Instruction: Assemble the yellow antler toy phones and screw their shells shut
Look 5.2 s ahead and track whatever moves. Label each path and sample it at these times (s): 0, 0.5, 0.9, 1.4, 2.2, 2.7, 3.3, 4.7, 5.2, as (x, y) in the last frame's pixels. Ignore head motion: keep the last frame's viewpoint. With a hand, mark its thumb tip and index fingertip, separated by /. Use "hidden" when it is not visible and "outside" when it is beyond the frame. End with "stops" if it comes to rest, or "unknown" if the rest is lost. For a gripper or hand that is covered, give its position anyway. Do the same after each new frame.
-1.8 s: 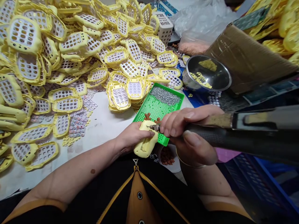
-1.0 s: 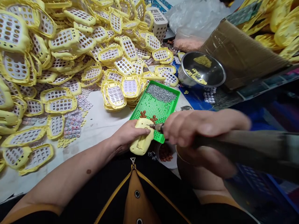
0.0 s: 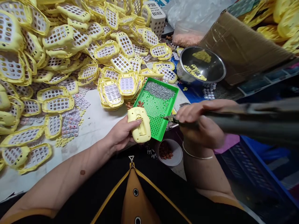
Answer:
electric screwdriver: (236, 121) (234, 152) (236, 151) (229, 152) (215, 142) (225, 109) (226, 148) outside outside
yellow antler toy phone: (139, 124) (139, 125) (141, 125) (142, 124) (144, 122) (141, 123) (142, 121) (138, 132) (111, 149)
left hand: (144, 122)/(143, 116) (145, 123)/(143, 115) (147, 122)/(144, 116) (148, 121)/(146, 114) (150, 120)/(146, 113) (147, 119)/(144, 114) (145, 115)/(144, 112) (140, 127)/(140, 121) (112, 147)/(113, 136)
right hand: (200, 118)/(205, 109) (199, 161)/(207, 150) (184, 159)/(190, 153) (199, 166)/(193, 153) (259, 185)/(249, 165) (173, 111)/(178, 102) (213, 156)/(220, 138) outside/(192, 211) unknown

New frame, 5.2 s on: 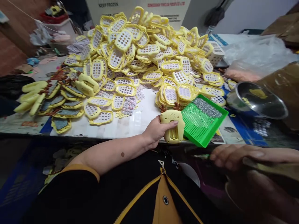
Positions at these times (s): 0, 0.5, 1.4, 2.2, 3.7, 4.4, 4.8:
electric screwdriver: (252, 167) (243, 152) (230, 130) stops
yellow antler toy phone: (172, 126) (151, 132) (136, 122) (126, 123) hidden hidden hidden
yellow antler back shell with circuit board: (68, 114) (68, 114) (68, 114) (68, 114) (84, 111) (101, 111) (114, 111)
left hand: (181, 122)/(176, 118) (152, 145)/(154, 127) (137, 129)/(138, 117) unknown

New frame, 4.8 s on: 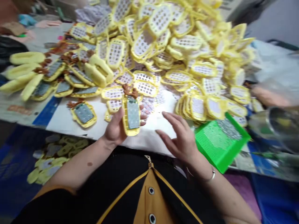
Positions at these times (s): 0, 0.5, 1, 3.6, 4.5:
yellow antler back shell with circuit board: (131, 114) (163, 119) (162, 123) (183, 147) (174, 127)
yellow front shell with keypad: (198, 107) (203, 104) (180, 113) (173, 127) (165, 128)
left hand: (121, 106)/(137, 104) (144, 111)/(158, 113) (143, 115)/(156, 114) (159, 132)/(172, 123) (168, 130)/(159, 112)
right hand: (157, 131)/(161, 113) (204, 119)/(202, 114) (183, 129)/(183, 126) (185, 134)/(170, 126) (172, 140)/(160, 123)

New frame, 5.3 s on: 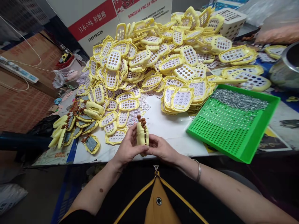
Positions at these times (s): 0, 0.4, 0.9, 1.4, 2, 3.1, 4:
yellow antler back shell with circuit board: (140, 136) (138, 138) (141, 138) (145, 139) (147, 136) (164, 138) (161, 136)
yellow front shell with keypad: (146, 137) (142, 138) (147, 139) (146, 141) (148, 138) (165, 137) (161, 136)
left hand: (147, 146)/(140, 124) (145, 145)/(136, 126) (145, 147)/(142, 126) (143, 139)/(138, 131) (150, 139)/(147, 132) (163, 140)/(165, 136) (156, 142)/(162, 137)
right hand: (143, 152)/(138, 138) (142, 151)/(135, 134) (145, 155)/(137, 143) (146, 146)/(147, 143) (155, 135)/(149, 133) (163, 137)/(166, 135) (158, 138)/(163, 139)

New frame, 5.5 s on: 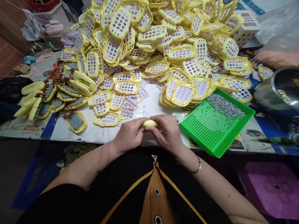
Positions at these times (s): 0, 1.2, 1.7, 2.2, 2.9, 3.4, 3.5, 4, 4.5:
electric screwdriver: (286, 142) (286, 142) outside outside hidden hidden hidden hidden hidden
yellow antler back shell with circuit board: (150, 124) (151, 123) (202, 136) (206, 134) stops
yellow front shell with keypad: (150, 124) (151, 125) (202, 138) (206, 135) stops
left hand: (145, 128)/(150, 121) (152, 111)/(155, 110) (217, 133)/(211, 130) (223, 130)/(214, 128) (226, 134)/(215, 130) (228, 133)/(217, 130) (228, 133)/(218, 130) (228, 130)/(216, 129) (223, 134)/(216, 128)
right hand: (149, 127)/(150, 121) (206, 148)/(209, 145) unknown

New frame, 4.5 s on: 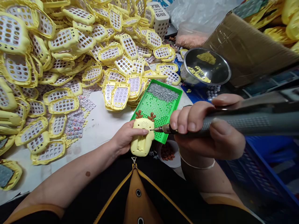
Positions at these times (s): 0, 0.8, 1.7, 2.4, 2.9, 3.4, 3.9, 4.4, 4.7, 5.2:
electric screwdriver: (234, 120) (223, 127) (241, 113) (235, 102) (236, 112) (236, 118) (244, 110) (236, 103) (236, 100) (227, 121)
right hand: (213, 122)/(219, 105) (171, 138)/(178, 130) (185, 113)/(194, 102) (182, 108)/(188, 99) (209, 111)/(215, 99) (238, 106)/(252, 104) (193, 108)/(202, 99) (181, 108)/(189, 98) (180, 107)/(185, 98) (205, 124)/(218, 111)

